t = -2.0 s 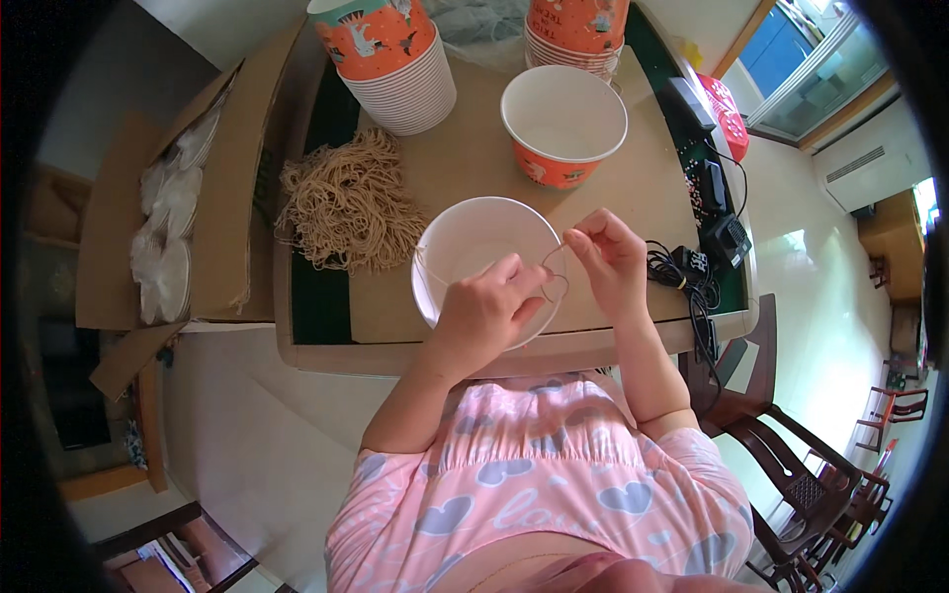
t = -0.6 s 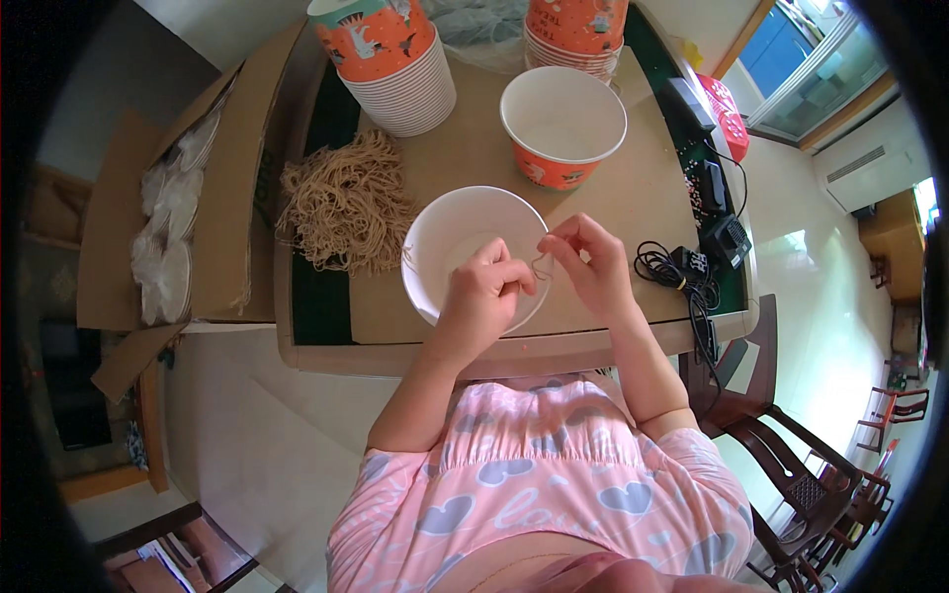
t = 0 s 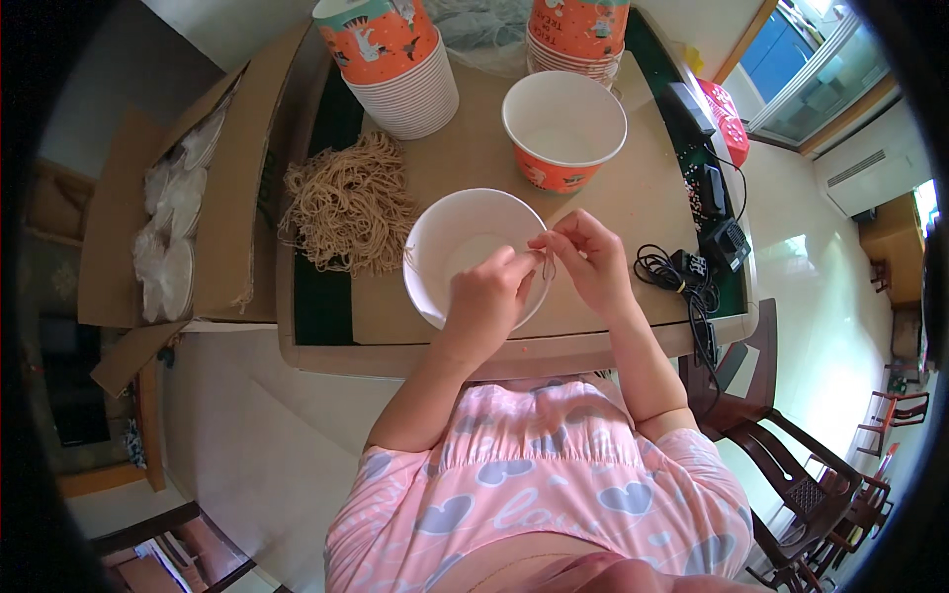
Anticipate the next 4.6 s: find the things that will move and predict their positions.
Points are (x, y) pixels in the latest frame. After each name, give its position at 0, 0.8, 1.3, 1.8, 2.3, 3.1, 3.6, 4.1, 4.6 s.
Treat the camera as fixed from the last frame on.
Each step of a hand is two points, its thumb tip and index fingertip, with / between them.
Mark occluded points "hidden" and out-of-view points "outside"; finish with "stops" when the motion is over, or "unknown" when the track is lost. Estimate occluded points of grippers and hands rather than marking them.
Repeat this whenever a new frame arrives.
piece of tan twine: (546, 261) (540, 263) (530, 260) (522, 256) (530, 266) (523, 266) (517, 266) (519, 264) (514, 256)
left hand: (528, 271)/(540, 261) (532, 265)/(532, 268) (522, 256)/(531, 264) (518, 261)/(521, 259) (524, 271)/(522, 267) (513, 266)/(513, 263) (507, 271)/(508, 266) (512, 276)/(511, 260) (498, 260)/(500, 256)
right hand: (546, 237)/(549, 241) (536, 253)/(538, 251) (539, 267)/(539, 256) (544, 267)/(530, 250) (536, 267)/(539, 263) stops

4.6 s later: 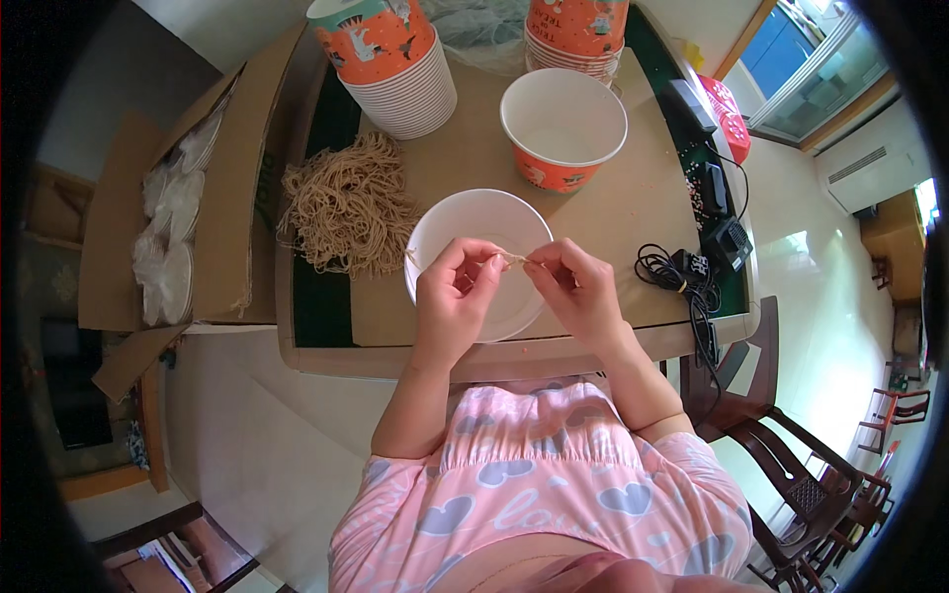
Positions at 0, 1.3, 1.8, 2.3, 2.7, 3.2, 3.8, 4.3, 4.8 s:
orange paper bucket with white inside: (480, 264) (482, 267) (488, 270) (486, 271) (490, 270) (498, 275) (497, 284) stops
piece of tan twine: (513, 258) (518, 263) (519, 259) (517, 260) (517, 255) (520, 274) (503, 251) (494, 228) (485, 225)
left hand: (497, 262)/(498, 258) (504, 265)/(505, 262) (508, 262)/(509, 260) (503, 255)/(501, 262) (500, 253)/(494, 256) (504, 274)/(502, 279) (439, 257)/(449, 252) (433, 244)/(438, 233) (415, 235)/(425, 241)
right hand: (531, 270)/(537, 265) (528, 275)/(534, 264) (527, 276)/(526, 265) (533, 274)/(535, 267) (533, 269)/(535, 260) (534, 280)/(539, 272) (548, 263)/(558, 224) (566, 226)/(552, 217) (557, 216)/(543, 234)

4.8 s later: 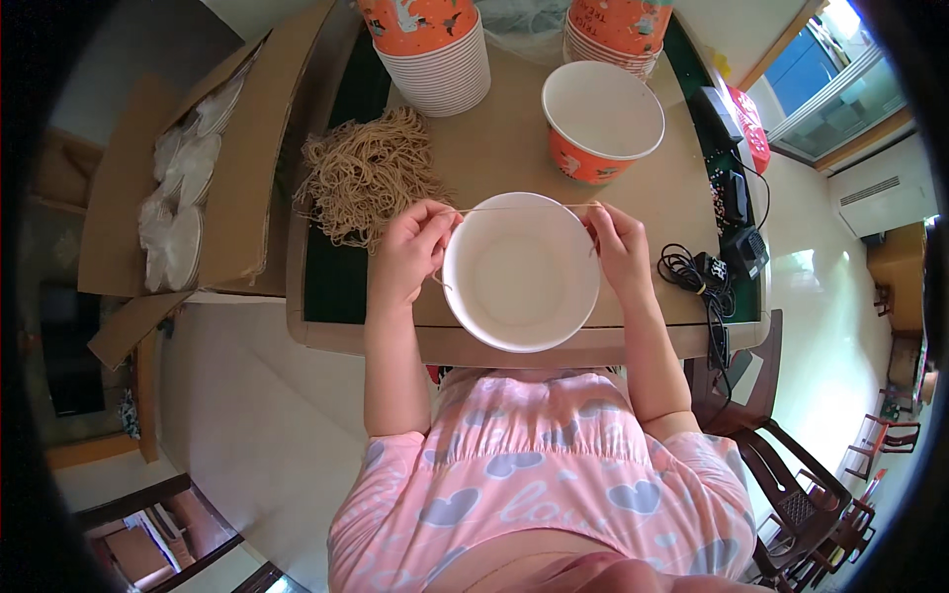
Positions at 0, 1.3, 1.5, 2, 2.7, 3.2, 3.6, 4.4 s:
orange paper bucket with white inside: (520, 271) (531, 276) (535, 277) (534, 305) outside (605, 8) hidden hidden
piece of tan twine: (519, 208) hidden hidden (532, 222) hidden hidden hidden hidden
left hand: (446, 211)/(456, 218) (474, 228)/(486, 238) (481, 243)/(493, 240) (475, 228)/(494, 229) (242, 544)/(239, 551) (266, 575)/(262, 548) outside outside
right hand: (591, 206)/(575, 222) (574, 223)/(567, 230) (572, 228)/(563, 226) (575, 225)/(558, 216) outside outside (816, 569)/(793, 554) unknown

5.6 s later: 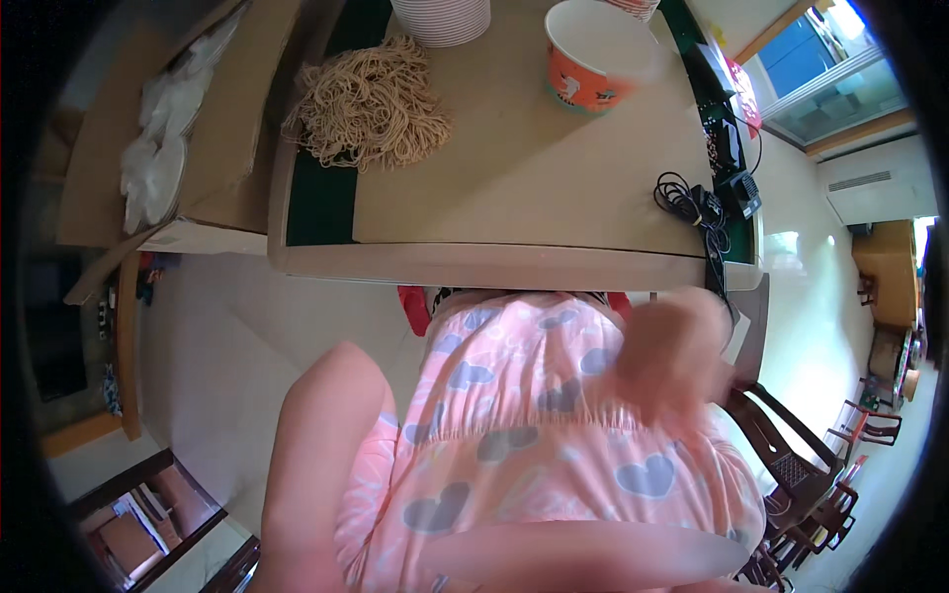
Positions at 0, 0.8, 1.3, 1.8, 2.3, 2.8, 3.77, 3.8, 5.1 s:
orange paper bucket with white inside: (599, 53) (599, 53) (599, 53) (541, 99) stops
piece of tan twine: hidden hidden hidden hidden (525, 174) (489, 215) (573, 192) (571, 191) (559, 196)
left hand: outside (368, 169)/(370, 168) (374, 139)/(371, 136) (319, 71)/(319, 75) (523, 193)/(517, 189) (559, 250)/(560, 242) (569, 187)/(561, 196) (569, 189)/(561, 196) (556, 193)/(554, 199)
right hand: (673, 434)/(645, 436) (606, 124)/(624, 93) (594, 99)/(604, 90) (560, 170)/(566, 160) (523, 195)/(515, 175) (576, 187)/(559, 195) (580, 201)/(581, 199) (580, 201)/(581, 198) (568, 203)/(571, 200)

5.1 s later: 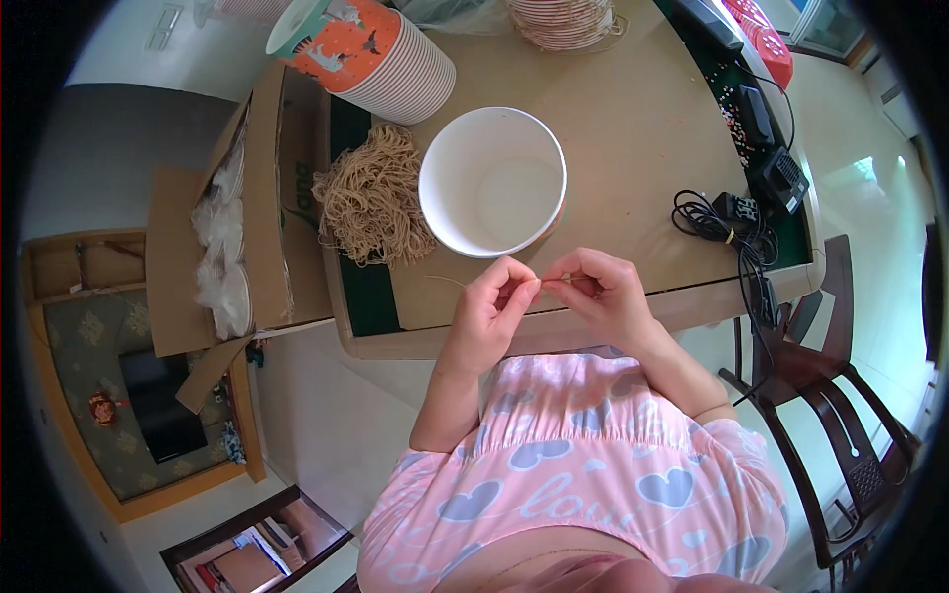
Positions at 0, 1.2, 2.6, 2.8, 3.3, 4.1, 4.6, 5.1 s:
orange paper bucket with white inside: (492, 182) (481, 214) (486, 200) (485, 201) (486, 204) (494, 214) (501, 229) (495, 221)
piece of tan twine: (540, 282) (581, 259) (558, 269) (558, 269) (557, 269) (553, 234) (537, 250) (555, 240)
left hand: (534, 282)/(534, 288) (552, 240)/(537, 197) (525, 250)/(531, 211) (525, 250)/(531, 212) (535, 233)/(536, 211) (533, 200)/(541, 205) (528, 211)/(529, 215) (551, 253)/(554, 241)
right hand: (552, 284)/(554, 281) (585, 211)/(587, 209) (556, 225)/(556, 217) (555, 226)/(558, 217) (559, 225)/(561, 216) (510, 311)/(507, 300) (543, 225)/(550, 218) (556, 201)/(550, 199)

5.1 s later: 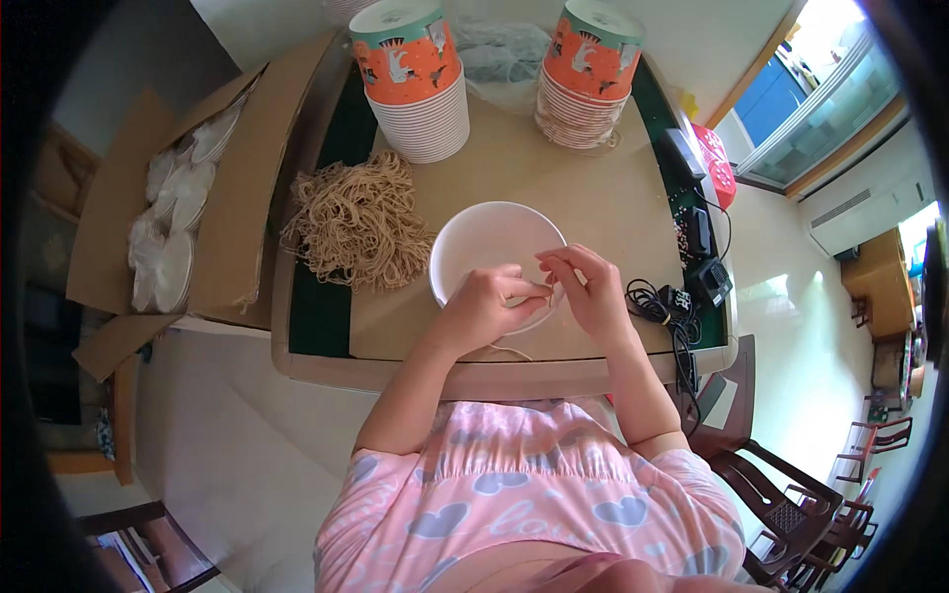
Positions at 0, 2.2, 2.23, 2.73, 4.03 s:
orange paper bucket with white inside: (498, 268) (470, 266) (470, 266) (470, 267) (486, 267)
piece of tan twine: (544, 296) (515, 287) (515, 287) (517, 280) (518, 277)
left hand: (538, 307)/(543, 298) (521, 287)/(519, 283) (521, 288)/(519, 282) (510, 278)/(514, 269) (507, 278)/(509, 274)
right hand: (554, 264)/(548, 262) (530, 280)/(536, 274) (530, 279)/(536, 274) (526, 282)/(534, 272) (521, 287)/(525, 277)

